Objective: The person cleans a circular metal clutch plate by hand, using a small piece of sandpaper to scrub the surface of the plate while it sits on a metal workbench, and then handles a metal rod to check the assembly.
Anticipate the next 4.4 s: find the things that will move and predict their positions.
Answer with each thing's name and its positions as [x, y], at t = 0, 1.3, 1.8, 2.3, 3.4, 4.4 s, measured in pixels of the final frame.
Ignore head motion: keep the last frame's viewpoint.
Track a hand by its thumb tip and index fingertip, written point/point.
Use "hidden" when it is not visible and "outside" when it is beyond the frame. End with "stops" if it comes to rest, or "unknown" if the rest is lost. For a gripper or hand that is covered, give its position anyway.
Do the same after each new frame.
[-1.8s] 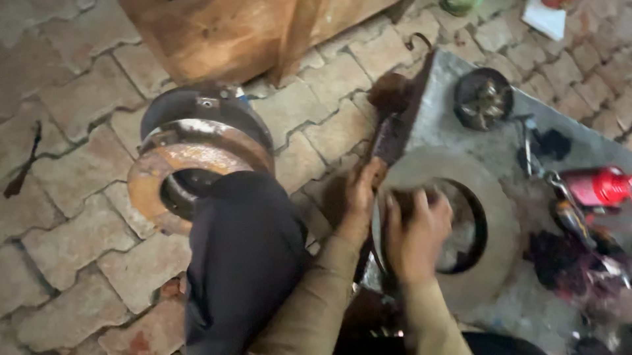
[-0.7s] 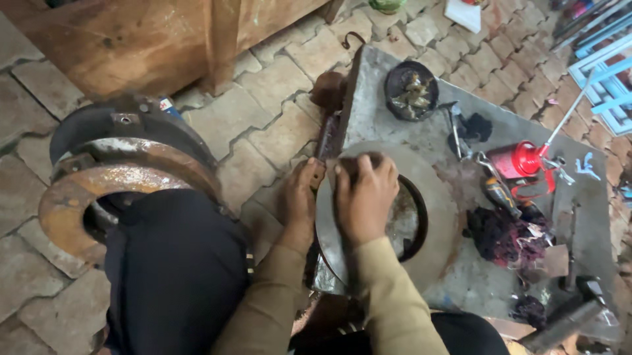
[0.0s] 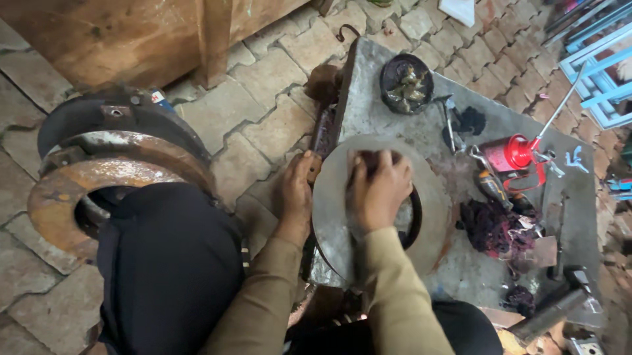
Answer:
grey ring-shaped metal clutch plate: [380, 209] [383, 216] [381, 220] [399, 208] [374, 194] [375, 198]
small brown piece of sandpaper: [369, 160] [384, 166] [381, 174] [387, 168] [356, 175] [341, 183]
left hand: [306, 155]/[320, 160] [308, 159]/[318, 163] [301, 157]/[311, 161] [330, 99]/[316, 96] [317, 161]/[309, 152] [317, 161]/[311, 153]
right hand: [359, 161]/[380, 154] [372, 168]/[386, 160] [370, 178]/[381, 164] [385, 171]/[383, 158] [353, 168]/[360, 167] [342, 186]/[350, 176]

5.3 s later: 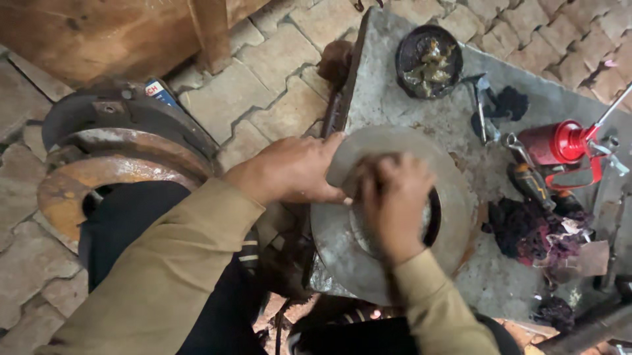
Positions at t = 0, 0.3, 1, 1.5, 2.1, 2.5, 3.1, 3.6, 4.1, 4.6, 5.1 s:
small brown piece of sandpaper: [369, 172] [381, 156] [380, 173] [360, 190] [344, 180] [340, 176] [400, 138] [340, 169] [355, 158] [392, 151] [428, 148]
left hand: [342, 203]/[336, 135] [333, 201]/[338, 139] [324, 171]/[329, 143] [321, 158]/[325, 152] [324, 167]/[321, 161] [322, 158]/[322, 156] [340, 128]/[319, 118] [362, 119]/[333, 112] [356, 117]/[329, 105] [359, 117]/[328, 116] [349, 127]/[343, 116]
right hand: [363, 179]/[365, 167] [377, 161]/[381, 142] [379, 195]/[373, 176] [363, 207]/[356, 180] [341, 199]/[338, 176] [342, 202]/[335, 175] [389, 161]/[384, 143] [339, 201]/[333, 172] [359, 186]/[352, 162] [377, 171]/[381, 149] [444, 151]/[441, 139]

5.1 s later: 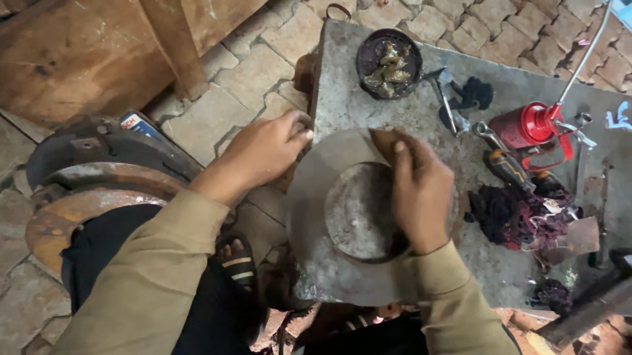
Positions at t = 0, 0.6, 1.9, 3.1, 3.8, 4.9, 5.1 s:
grey ring-shaped metal clutch plate: [371, 214] [368, 212] [366, 212] [362, 211] [368, 202] [498, 270] [493, 278]
small brown piece of sandpaper: [387, 144] [421, 131] [329, 181] [323, 172] [398, 176] [624, 234] outside
left hand: [311, 134]/[307, 124] [317, 149]/[308, 131] [311, 146]/[295, 145] [316, 145]/[296, 156] [339, 128]/[300, 150] [527, 308]/[468, 271] [435, 259]/[401, 242]
right hand: [401, 145]/[399, 134] [420, 140]/[442, 113] [328, 207]/[321, 191] [320, 193]/[316, 181] [413, 190]/[412, 179] outside outside

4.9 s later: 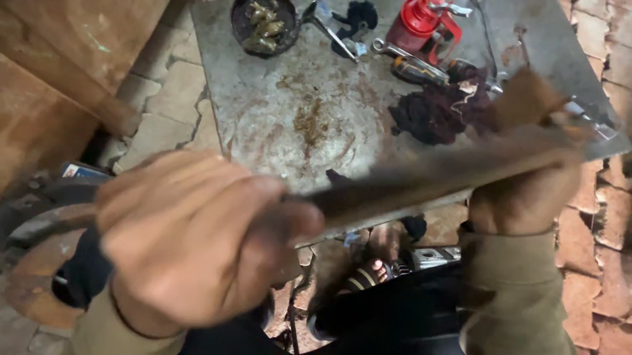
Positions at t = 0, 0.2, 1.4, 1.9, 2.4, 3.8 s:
grey ring-shaped metal clutch plate: [415, 179] [412, 190] [310, 207] [302, 187] [297, 129] [268, 145]
small brown piece of sandpaper: [527, 102] [559, 87] [470, 224] [453, 188] [402, 55] [344, 8]
left hand: [303, 191]/[285, 183] [259, 184]/[255, 183] [200, 217]/[192, 200] [167, 193]/[181, 181] [178, 87]/[193, 124] [158, 186]/[173, 212]
right hand: [571, 117]/[550, 91] [586, 102]/[570, 81] [504, 139]/[485, 123] [483, 153]/[467, 138] [423, 60]/[413, 55] [343, 32]/[378, 9]

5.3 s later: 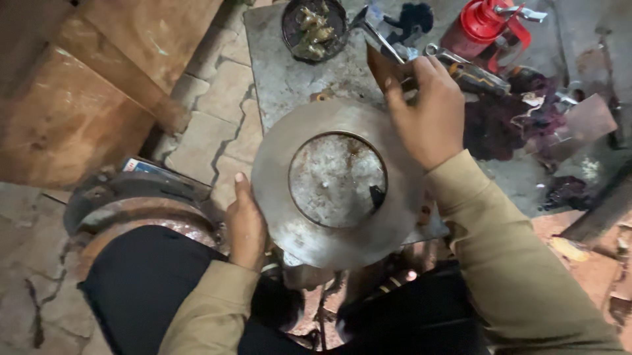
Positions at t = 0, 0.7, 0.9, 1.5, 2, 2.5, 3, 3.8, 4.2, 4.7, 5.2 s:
grey ring-shaped metal clutch plate: [338, 181] [341, 173] [341, 173] [329, 168] [335, 169] [341, 171] [343, 181] [327, 144] [316, 148] stops
small brown piece of sandpaper: [385, 69] [399, 180] [424, 190] [391, 211] [400, 199] [403, 183] [396, 168] [402, 134] [407, 130] [412, 133] [397, 138]
left hand: [239, 175]/[268, 193] [222, 147]/[225, 146] [222, 100]/[209, 86] [290, 107]/[273, 104] [306, 139]/[281, 116] [315, 143]/[285, 117] [319, 147]/[298, 110] [286, 104]/[265, 88] [286, 114]/[266, 101] [288, 113]/[268, 99] [289, 119]/[270, 92]
right hand: [390, 79]/[403, 75] [396, 200]/[397, 183] [413, 209]/[416, 194] [391, 231]/[391, 212] [399, 218]/[400, 201] [402, 205]/[405, 188] [398, 184]/[398, 171] [395, 153]/[399, 131] [398, 147]/[405, 131] [400, 151]/[408, 137] [392, 155]/[398, 138]

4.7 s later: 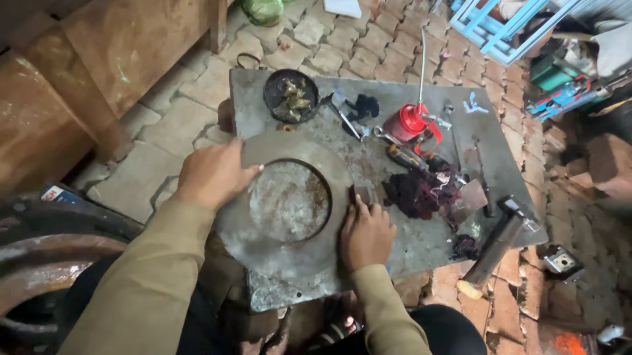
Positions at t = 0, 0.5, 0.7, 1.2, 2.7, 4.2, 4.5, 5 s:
grey ring-shaped metal clutch plate: [286, 201] [287, 200] [287, 203] [295, 201] [294, 206] [292, 209] stops
small brown piece of sandpaper: [361, 196] [350, 200] [338, 224] [336, 242] [243, 219] [248, 224] [245, 218] [222, 216]
left hand: [259, 167]/[238, 152] [259, 174]/[242, 146] [259, 175]/[240, 152] [257, 163]/[235, 155] [253, 169]/[226, 172] [257, 159]/[232, 172] [253, 148]/[232, 174] [253, 152]/[222, 153]
right hand: [352, 211]/[358, 200] [346, 214]/[350, 199] [334, 242]/[337, 224] [327, 264]/[332, 242] [246, 237]/[243, 220] [254, 242]/[250, 223] [250, 234]/[247, 217] [235, 240]/[227, 219]

